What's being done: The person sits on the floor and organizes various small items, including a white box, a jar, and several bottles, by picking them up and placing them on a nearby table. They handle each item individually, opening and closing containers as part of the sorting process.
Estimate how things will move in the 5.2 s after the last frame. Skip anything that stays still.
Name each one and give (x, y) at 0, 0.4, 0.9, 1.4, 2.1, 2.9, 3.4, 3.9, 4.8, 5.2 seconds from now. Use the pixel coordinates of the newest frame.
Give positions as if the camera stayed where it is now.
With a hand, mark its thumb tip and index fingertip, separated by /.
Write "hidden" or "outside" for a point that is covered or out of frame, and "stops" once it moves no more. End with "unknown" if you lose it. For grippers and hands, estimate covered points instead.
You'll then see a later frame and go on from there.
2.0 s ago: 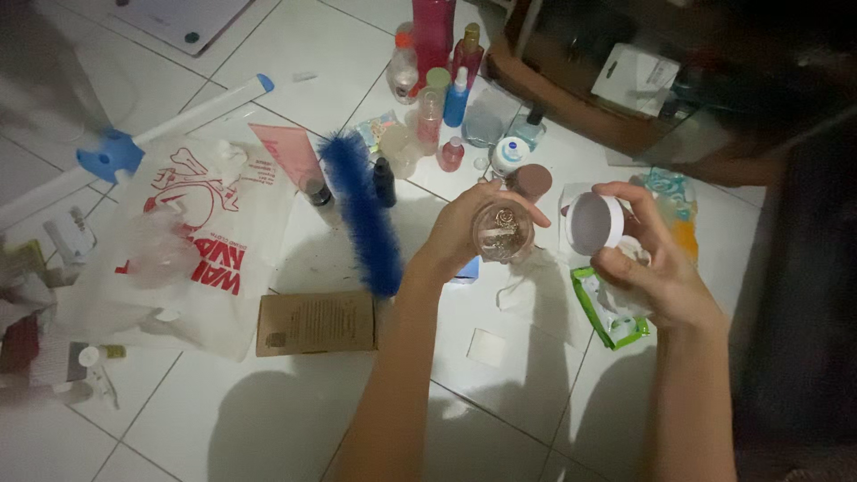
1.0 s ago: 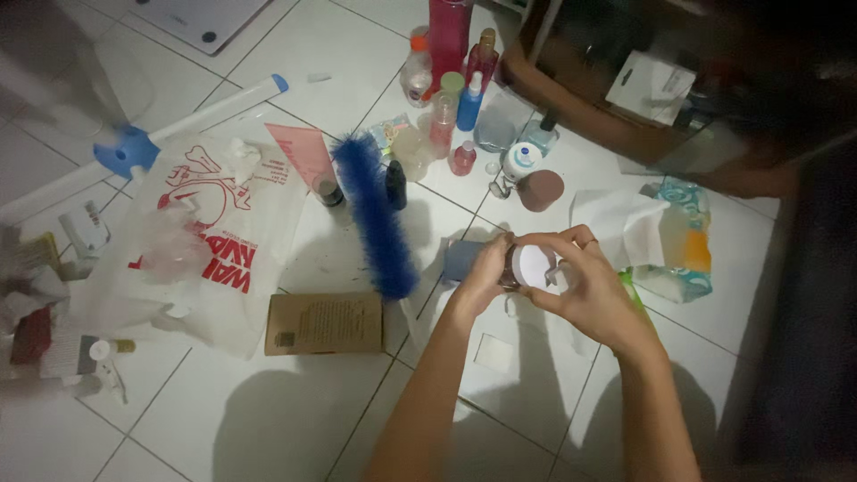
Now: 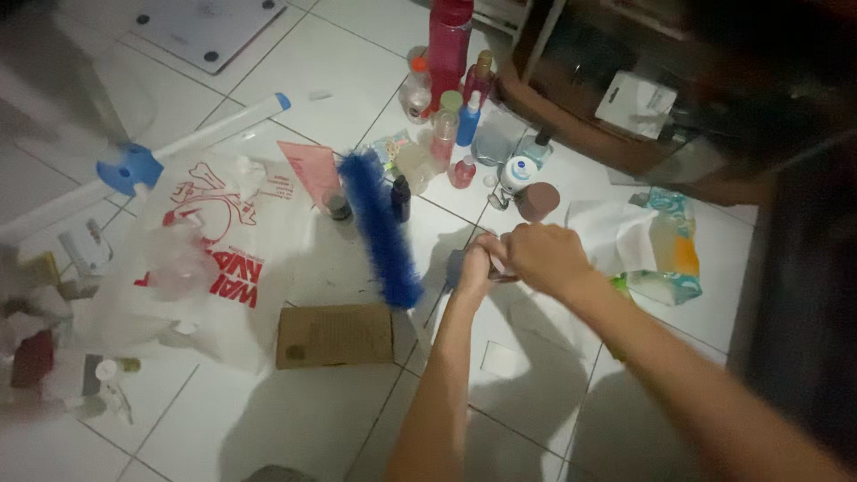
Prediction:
small clear jar: (498, 265) (496, 232) (463, 276) (471, 269) (480, 263) stops
white round jar lid: (503, 257) (501, 222) (472, 259) (472, 254) (480, 253) stops
empty clear plastic pouch: (495, 141) (495, 141) (495, 141) (495, 141) (495, 141) (501, 141) (542, 188) (542, 198) (481, 232) (481, 232)
left hand: (489, 238)/(502, 243) (481, 205)/(501, 203) (444, 233)/(471, 255) (458, 225)/(463, 230) (452, 220)/(457, 216) (443, 220)/(450, 215) (510, 213)/(494, 188) (472, 210)/(456, 192) (435, 228)/(433, 213) (439, 223)/(437, 208)
right hand: (483, 244)/(522, 254) (501, 257)/(491, 206) (470, 277)/(496, 252) (478, 286)/(476, 234) (494, 131)/(498, 113) (520, 142)/(518, 136) (578, 197)/(565, 197) (570, 203)/(563, 203) (494, 130)/(504, 105) (501, 110)/(504, 106)

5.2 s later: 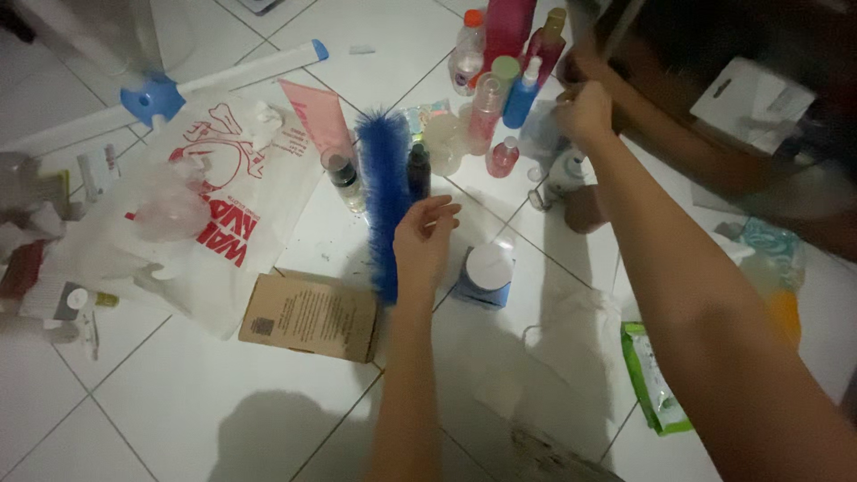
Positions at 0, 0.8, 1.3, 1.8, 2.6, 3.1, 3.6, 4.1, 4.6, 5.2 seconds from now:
small clear jar: (487, 277) (487, 277) (487, 277) (487, 277) (487, 277) (499, 264) (490, 268) (480, 267) (487, 279) (497, 282)
white round jar lid: (489, 265) (489, 265) (489, 265) (489, 265) (489, 265) (512, 251) (511, 268) (584, 311) (572, 322) (596, 374)
clear plastic pouch with jewelry: (542, 130) (678, 236) (733, 270) (713, 274) (452, 227) (465, 258) (437, 248) hidden hidden hidden
crumpled white wipe: hidden (736, 312) (769, 338) (779, 349) hidden hidden hidden hidden hidden (549, 285)
left hand: (446, 219)/(448, 201) (574, 261)/(565, 215) (605, 276)/(593, 204) (577, 254)/(568, 195) (431, 220)/(422, 216) (487, 290)/(467, 241) (515, 297)/(489, 242) (511, 293)/(470, 249) (520, 304)/(482, 257) (506, 319)/(487, 248)
right hand: (563, 105)/(569, 102) (700, 216)/(696, 210) (738, 232)/(729, 225) (735, 256)/(729, 245) (490, 289)/(509, 243) (487, 280)/(518, 240) (506, 309)/(497, 239) (565, 335)/(589, 282) (550, 320)/(574, 297) (527, 283)/(535, 284)

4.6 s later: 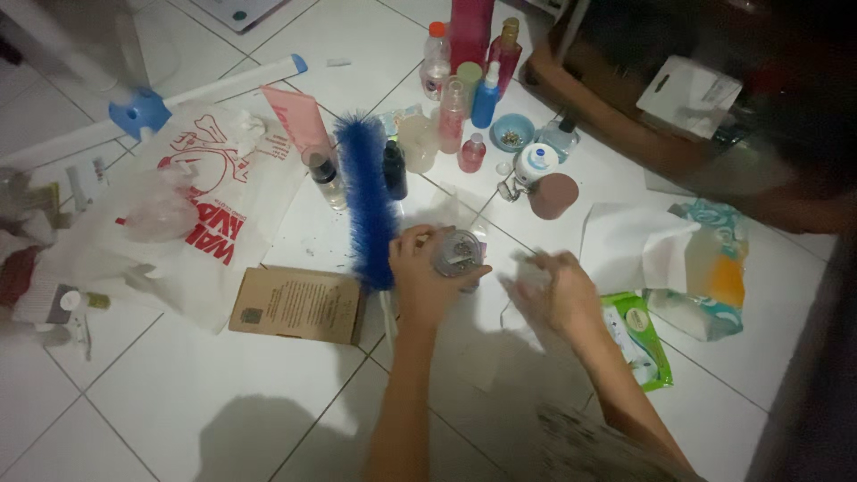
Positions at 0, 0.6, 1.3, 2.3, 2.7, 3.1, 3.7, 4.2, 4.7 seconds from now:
white round jar lid: (533, 284) (543, 312) stops
clear plastic pouch with jewelry: hidden hidden hidden (439, 196) (474, 200) (466, 197) (470, 203) (482, 213) (484, 212)
crumpled white wipe: hidden (510, 252) hidden (518, 205) (522, 229) (532, 233) (529, 238) (521, 231) (521, 239)
left hand: (486, 272)/(450, 233) (475, 287)/(453, 224) (475, 288)/(447, 226) (419, 213)/(425, 198) (479, 225)/(468, 202) (473, 218)/(474, 208) (478, 224)/(477, 216) (482, 222)/(476, 218) (491, 226)/(482, 220)
right hand: (517, 287)/(537, 265) (490, 252)/(498, 252) (471, 254)/(472, 243) (481, 210)/(481, 207) (481, 221)/(489, 211) (491, 226)/(488, 218) (496, 231)/(492, 222) (506, 220)/(511, 208) (497, 229)/(494, 213)

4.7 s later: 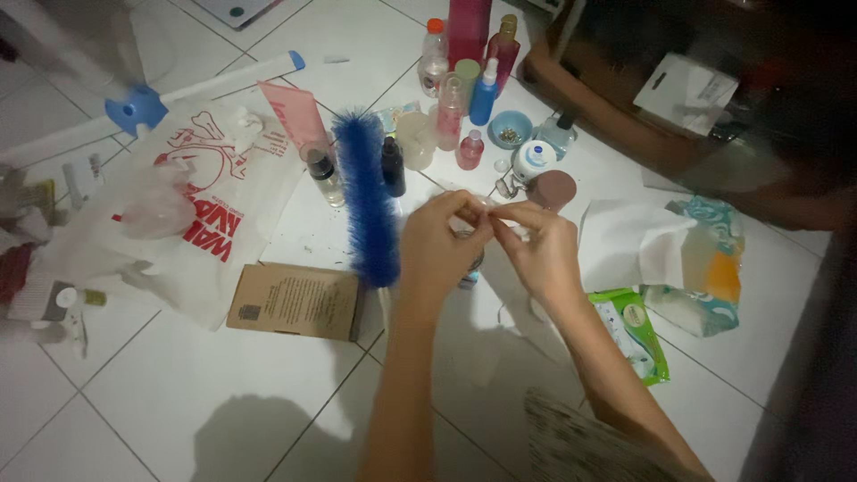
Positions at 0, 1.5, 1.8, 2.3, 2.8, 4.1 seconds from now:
clear plastic pouch with jewelry: (482, 206) (448, 197) (452, 216) (461, 237) (466, 224) (500, 223)
crumpled white wipe: (520, 233) (518, 246) (518, 233) (518, 234) (504, 244) (525, 247)
left hand: (490, 219)/(480, 214) (412, 205)/(417, 207) (415, 215)/(413, 217) (439, 224)/(428, 228) (434, 180)/(470, 203) (454, 305)/(439, 286)
right hand: (495, 223)/(492, 207) (492, 201)/(493, 211) (487, 211)/(496, 216) (492, 234)/(502, 230) (490, 236)/(481, 220) (507, 218)/(488, 226)

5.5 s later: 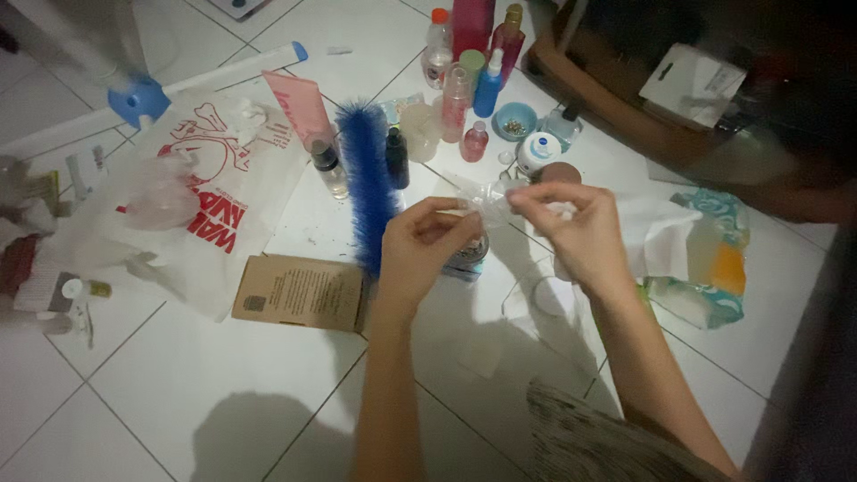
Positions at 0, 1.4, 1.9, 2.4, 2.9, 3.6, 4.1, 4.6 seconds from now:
small clear jar: (470, 246) (461, 245) (466, 242) (467, 245) (468, 244) (460, 248) (454, 254) (450, 255)
white round jar lid: (552, 296) (552, 296) (552, 296) (551, 289) (569, 281) (470, 239) (460, 245) (456, 248)
clear plastic pouch with jewelry: (490, 202) (459, 234) (461, 236) hidden hidden hidden hidden hidden
left hand: (474, 224)/(471, 208) (453, 232)/(449, 223) (464, 244)/(447, 225) (468, 244)/(446, 221) (468, 248)/(448, 223) (454, 244)/(449, 225) (482, 277)/(437, 211) (482, 262)/(420, 205)
right hand: (517, 201)/(515, 198) (467, 243)/(469, 236) (562, 213)/(546, 216) (536, 306)/(571, 270) (550, 295)/(600, 269) (475, 275)/(464, 218) (470, 281)/(448, 231) (459, 268)/(455, 237)

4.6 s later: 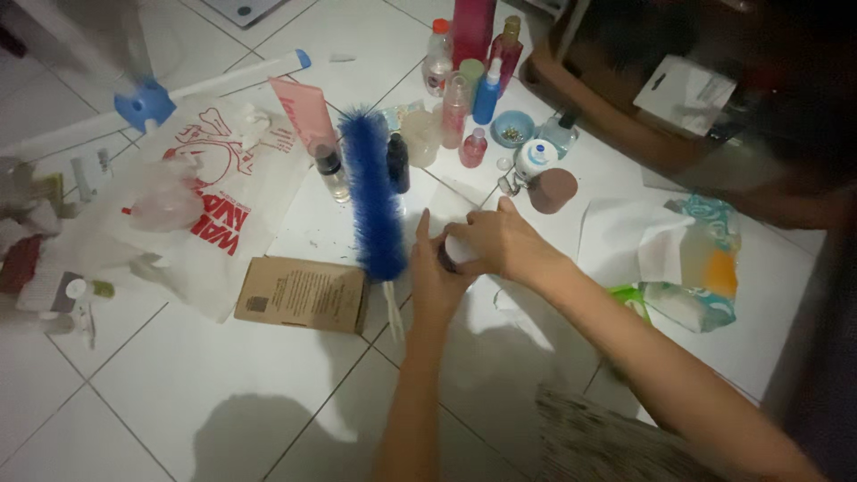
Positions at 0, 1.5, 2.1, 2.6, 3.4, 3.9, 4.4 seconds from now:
small blue bowl of trinkets: (512, 129) (514, 126) (524, 99) (484, 207) (489, 206) (499, 199) (504, 198)
left hand: (484, 264)/(425, 208) (498, 276)/(431, 206) (436, 215)/(408, 189) (442, 178)/(480, 176) (453, 163)/(499, 176) (464, 149)/(511, 168) (467, 144)/(523, 163)
right hand: (463, 269)/(458, 239) (520, 150)/(524, 145) (527, 121)/(531, 119) (508, 250)/(505, 231) (504, 204)/(500, 194) (512, 212)/(511, 186) (517, 215)/(518, 190)

